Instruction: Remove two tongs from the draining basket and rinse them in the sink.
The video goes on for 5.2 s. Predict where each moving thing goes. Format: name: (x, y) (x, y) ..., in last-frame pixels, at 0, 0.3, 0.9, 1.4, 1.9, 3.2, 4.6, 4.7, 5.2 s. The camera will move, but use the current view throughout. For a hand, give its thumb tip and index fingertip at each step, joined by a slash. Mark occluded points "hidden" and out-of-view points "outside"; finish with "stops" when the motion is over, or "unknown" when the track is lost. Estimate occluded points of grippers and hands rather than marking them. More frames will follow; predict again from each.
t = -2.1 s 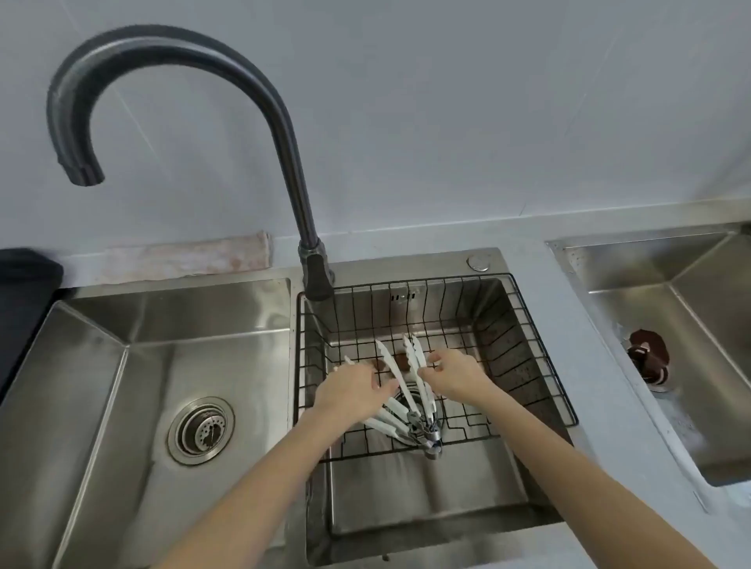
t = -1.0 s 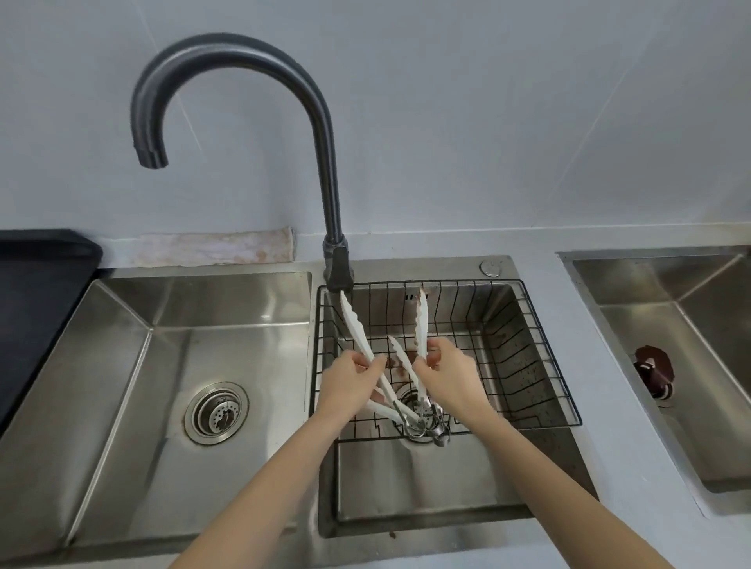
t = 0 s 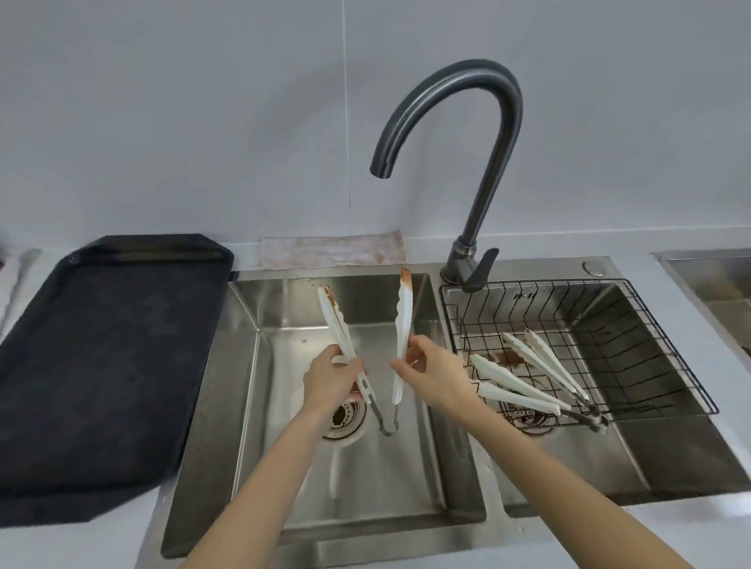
white tongs with metal hinge: (375, 350) (358, 342) (355, 345) (353, 357) (355, 359) (337, 335) (383, 319) (391, 314) (403, 311)
left hand: (354, 363)/(357, 356) (340, 355)/(344, 347) (335, 358)/(345, 351) (335, 367)/(343, 360) (334, 368)/(345, 363) (316, 323)/(312, 324) (364, 311)/(371, 315) (371, 304)/(377, 310) (383, 299)/(386, 299)
right hand: (388, 354)/(396, 337) (425, 306)/(441, 287) (481, 250)/(484, 257) (484, 260)/(484, 264) (471, 272)/(494, 259) (364, 271)/(358, 289) (386, 248)/(390, 249) (390, 244)/(398, 242) (384, 243)/(403, 223)

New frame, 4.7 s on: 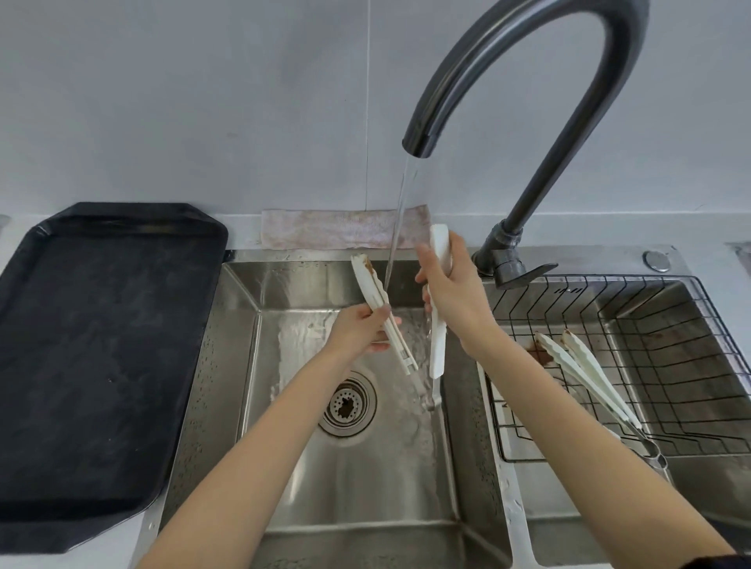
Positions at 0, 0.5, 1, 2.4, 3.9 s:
white tongs with metal hinge: (413, 320) (427, 319) (431, 324) (389, 317) (311, 326)
left hand: (388, 304)/(395, 309) (403, 298)/(406, 296) (393, 265)/(416, 279) (361, 263)/(372, 266) (265, 313)/(257, 291)
right hand: (418, 238)/(427, 231) (411, 239)/(435, 208) (458, 233)/(453, 229) (395, 250)/(395, 248) (324, 293)/(338, 294)

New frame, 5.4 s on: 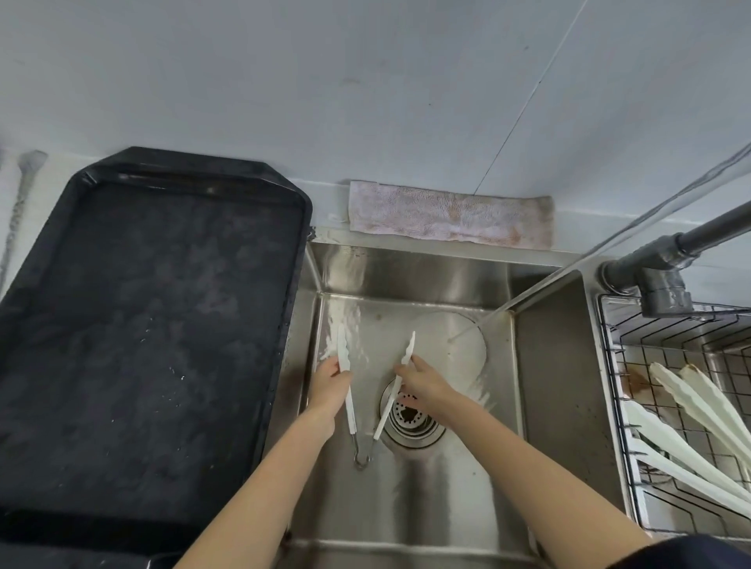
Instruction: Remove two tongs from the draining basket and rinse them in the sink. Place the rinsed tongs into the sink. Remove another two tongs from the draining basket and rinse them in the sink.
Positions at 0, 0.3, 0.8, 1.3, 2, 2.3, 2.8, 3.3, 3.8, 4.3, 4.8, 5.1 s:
white tongs with metal hinge: (692, 432) (692, 432) (692, 432) (692, 432) (692, 432) (692, 432) (684, 438) (680, 434) outside (732, 443) (600, 413) (540, 395)
left hand: (347, 383)/(358, 361) (348, 381)/(365, 364) (362, 371)/(350, 341) (452, 392)/(425, 326) (705, 455)/(668, 372) (750, 481)/(713, 411) (737, 506)/(688, 452) (729, 491)/(697, 437) outside outside (659, 466)/(609, 402) (562, 432)/(511, 384)
right hand: (394, 365)/(394, 358) (396, 368)/(397, 362) (404, 364)/(418, 338) (493, 402)/(497, 350) outside/(735, 385) outside (736, 447)/outside (747, 446)/(742, 450) outside outside (686, 447)/(670, 430) (609, 438)/(596, 412)

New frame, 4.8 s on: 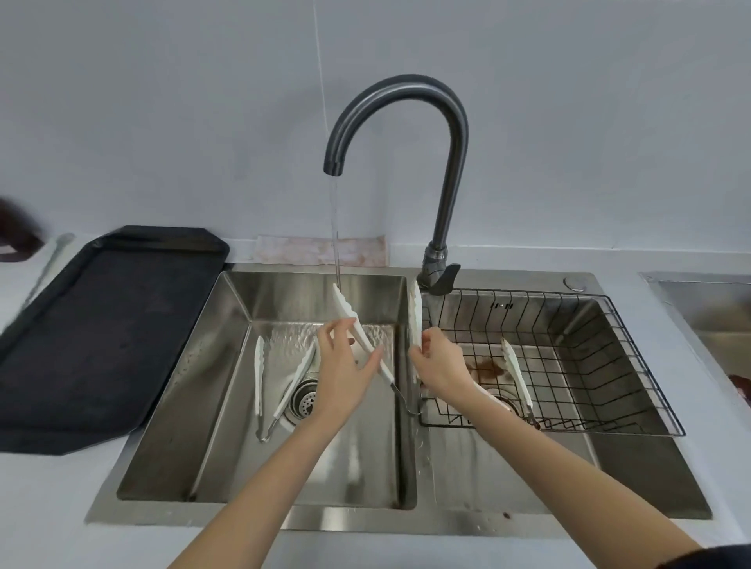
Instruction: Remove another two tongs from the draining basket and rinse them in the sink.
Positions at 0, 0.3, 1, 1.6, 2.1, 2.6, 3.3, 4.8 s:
white tongs with metal hinge: (390, 347) (350, 341) (304, 317) (311, 305) (301, 307) (301, 311) (333, 332) (351, 300)
left hand: (381, 346)/(357, 316) (330, 335)/(315, 321) (281, 312)/(278, 294) (290, 299)/(289, 286) (283, 312)/(288, 302) (288, 326)/(299, 324) (318, 301)/(323, 304) (335, 266)/(345, 283)
right hand: (413, 344)/(417, 344) (367, 343)/(372, 337) (334, 290)/(339, 288) (338, 251)/(332, 264) (328, 250)/(328, 250) (331, 257)/(316, 251) (361, 323)/(361, 321) (349, 257)/(355, 252)

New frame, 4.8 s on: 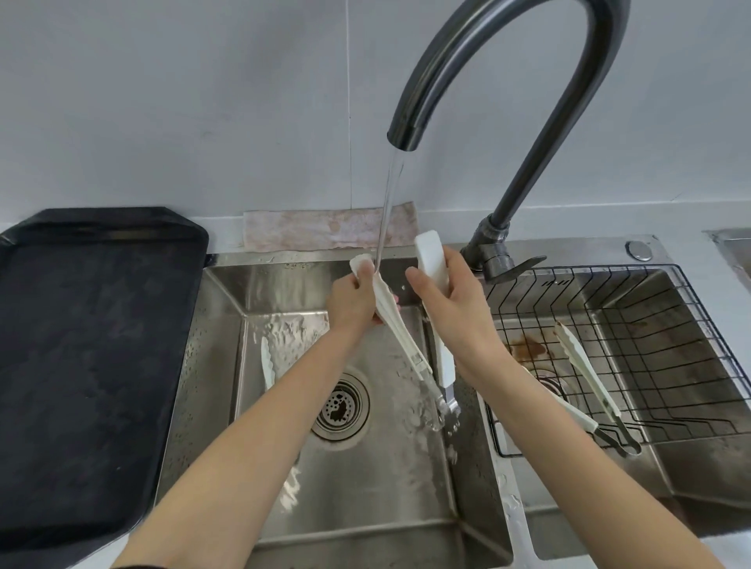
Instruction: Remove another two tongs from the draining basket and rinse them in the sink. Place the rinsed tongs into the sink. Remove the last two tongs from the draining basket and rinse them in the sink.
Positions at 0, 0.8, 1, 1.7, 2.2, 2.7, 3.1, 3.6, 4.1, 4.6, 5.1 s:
white tongs with metal hinge: (419, 328) (375, 310) (366, 297) (319, 377) (293, 424) stops
left hand: (367, 262)/(385, 286) (333, 251)/(341, 250) (327, 277)/(311, 252) (287, 354)/(279, 324) (260, 390)/(251, 361) (261, 405)/(259, 391) (281, 393)/(264, 371) (344, 371)/(312, 319) (486, 371)/(450, 310) (581, 382)/(536, 331) (577, 393)/(535, 368)
right hand: (409, 266)/(414, 255) (364, 240)/(373, 232) (367, 214)/(374, 219) (340, 353)/(340, 349) (319, 395)/(315, 407) (317, 401)/(323, 396) (316, 392)/(323, 379) (372, 365)/(384, 325) (503, 360)/(507, 313) (580, 364)/(580, 326) (588, 373)/(584, 358)

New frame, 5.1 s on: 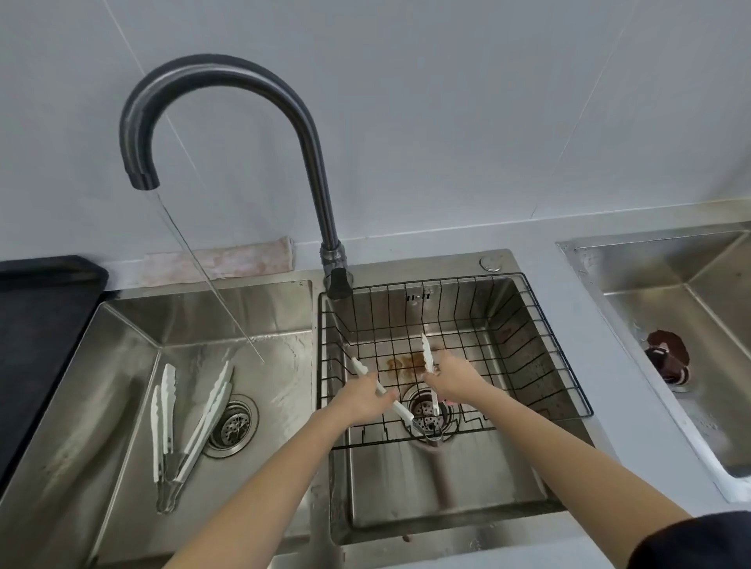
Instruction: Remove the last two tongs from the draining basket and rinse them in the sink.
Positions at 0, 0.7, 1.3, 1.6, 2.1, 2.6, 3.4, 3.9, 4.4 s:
white tongs with metal hinge: (408, 385) (396, 377) (312, 374) (261, 383) (197, 363) (193, 355) (198, 359) (234, 364) (251, 363)
left hand: (398, 388)/(379, 372) (379, 374)/(366, 355) (284, 378)/(267, 355) (227, 392)/(220, 366) (163, 371)/(161, 347) (171, 367)/(180, 352) (183, 366)/(192, 351) (194, 331)/(203, 326) (214, 332)/(215, 325)
right hand: (424, 373)/(435, 361) (409, 372)/(423, 354) (323, 370)/(343, 349) (269, 358)/(296, 335) (221, 312)/(229, 304) (200, 298)/(201, 303) (201, 294)/(202, 293) (272, 329)/(270, 341) (282, 332)/(276, 342)

